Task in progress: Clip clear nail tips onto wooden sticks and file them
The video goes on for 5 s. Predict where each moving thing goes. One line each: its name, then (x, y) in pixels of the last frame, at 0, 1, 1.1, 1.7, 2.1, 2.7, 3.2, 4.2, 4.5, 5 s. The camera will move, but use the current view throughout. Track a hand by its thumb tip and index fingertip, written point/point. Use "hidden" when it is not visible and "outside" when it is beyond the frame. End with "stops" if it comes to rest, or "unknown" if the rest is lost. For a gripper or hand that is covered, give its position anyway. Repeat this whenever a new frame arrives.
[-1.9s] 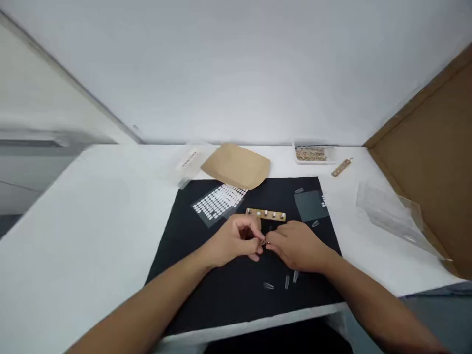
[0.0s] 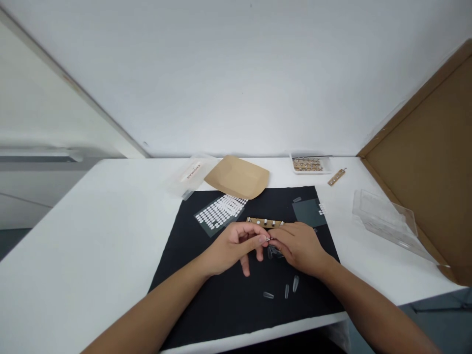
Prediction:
small metal nail holder peg: (282, 223) (282, 223) (282, 223) (281, 222) (281, 224) (281, 223) (281, 223) (282, 223) (282, 222) (273, 234)
left hand: (268, 240)/(269, 242) (265, 240)/(271, 237) (265, 241)/(271, 238) (255, 224)/(260, 221) (255, 222)/(260, 217) (256, 221)/(261, 218) (255, 222)/(261, 220) (257, 223)/(262, 214) (257, 223)/(261, 213) (265, 238)/(273, 232)
right hand: (270, 240)/(271, 241) (267, 246)/(272, 247) (266, 247)/(272, 248) (283, 226)/(278, 214) (281, 229)/(276, 220) (280, 226)/(279, 222) (282, 226)/(280, 220) (284, 224)/(283, 226) (286, 220)/(284, 222) (272, 236)/(275, 238)

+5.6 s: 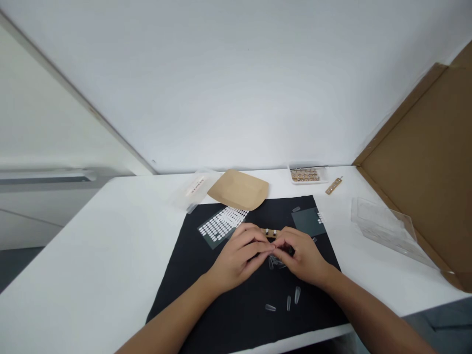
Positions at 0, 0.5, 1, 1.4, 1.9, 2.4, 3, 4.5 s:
small metal nail holder peg: (274, 247) (270, 248) (271, 244) (273, 250) (272, 251) (271, 251) (269, 252) (266, 256)
left hand: (267, 251)/(276, 249) (263, 246)/(270, 248) (266, 247)/(271, 243) (267, 254)/(273, 252) (268, 253)/(271, 253) (266, 252)/(271, 251) (269, 257)/(267, 257) (266, 260)/(260, 258)
right hand: (273, 249)/(274, 252) (269, 253)/(269, 254) (276, 244)/(279, 260) (277, 241)/(281, 264) (274, 255)/(275, 264) (274, 255)/(276, 262) (277, 250)/(276, 256) (273, 252)/(270, 258)

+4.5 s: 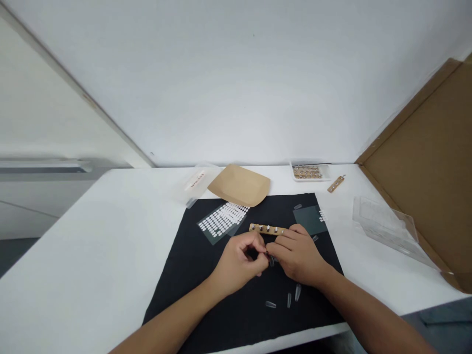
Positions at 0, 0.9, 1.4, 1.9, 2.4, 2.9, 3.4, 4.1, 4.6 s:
small metal nail holder peg: (267, 253) (270, 248) (270, 248) (272, 252) (270, 254) (272, 253) (275, 253) (273, 244) (274, 249)
left hand: (267, 257)/(262, 255) (269, 252)/(268, 251) (271, 253)/(269, 249) (272, 253)/(269, 252) (263, 258)/(266, 259) (267, 251)/(264, 253) (269, 257)/(275, 255) (268, 248)/(275, 245) (272, 251)/(271, 250)
right hand: (275, 249)/(272, 255) (274, 249)/(276, 260) (273, 251)/(275, 263) (274, 249)/(275, 256) (270, 260)/(267, 260) (270, 259)/(271, 260) (277, 246)/(279, 271) (276, 253)/(277, 265) (274, 254)/(278, 261)

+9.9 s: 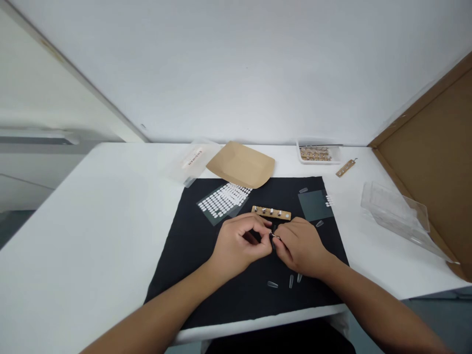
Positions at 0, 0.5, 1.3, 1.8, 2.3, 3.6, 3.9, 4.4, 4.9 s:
left hand: (268, 233)/(267, 240) (272, 234)/(272, 234) (274, 236)/(274, 235) (273, 233)/(273, 234) (273, 230)/(272, 234) (239, 194)/(240, 198) (224, 176)/(225, 178) (229, 192)/(229, 186) (272, 240)/(284, 228)
right hand: (274, 239)/(280, 247) (278, 236)/(281, 246) (278, 238)/(280, 246) (277, 238)/(276, 244) (276, 235)/(272, 237) (274, 238)/(268, 236) (272, 241)/(267, 241) (279, 232)/(271, 231) (277, 240)/(272, 249)

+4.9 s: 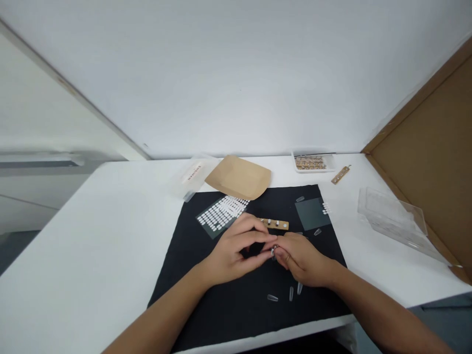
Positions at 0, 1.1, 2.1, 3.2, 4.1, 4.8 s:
small metal nail holder peg: (273, 251) (273, 261) (285, 221) (285, 222) (285, 216) (281, 217)
left hand: (270, 251)/(281, 238) (273, 260)/(277, 259) (261, 227)/(261, 220) (258, 226)/(261, 217) stops
right hand: (275, 250)/(270, 260) (275, 262)/(273, 261) (289, 224)/(284, 222) (289, 226)/(285, 226) (288, 222)/(283, 210) (280, 217)/(277, 213)

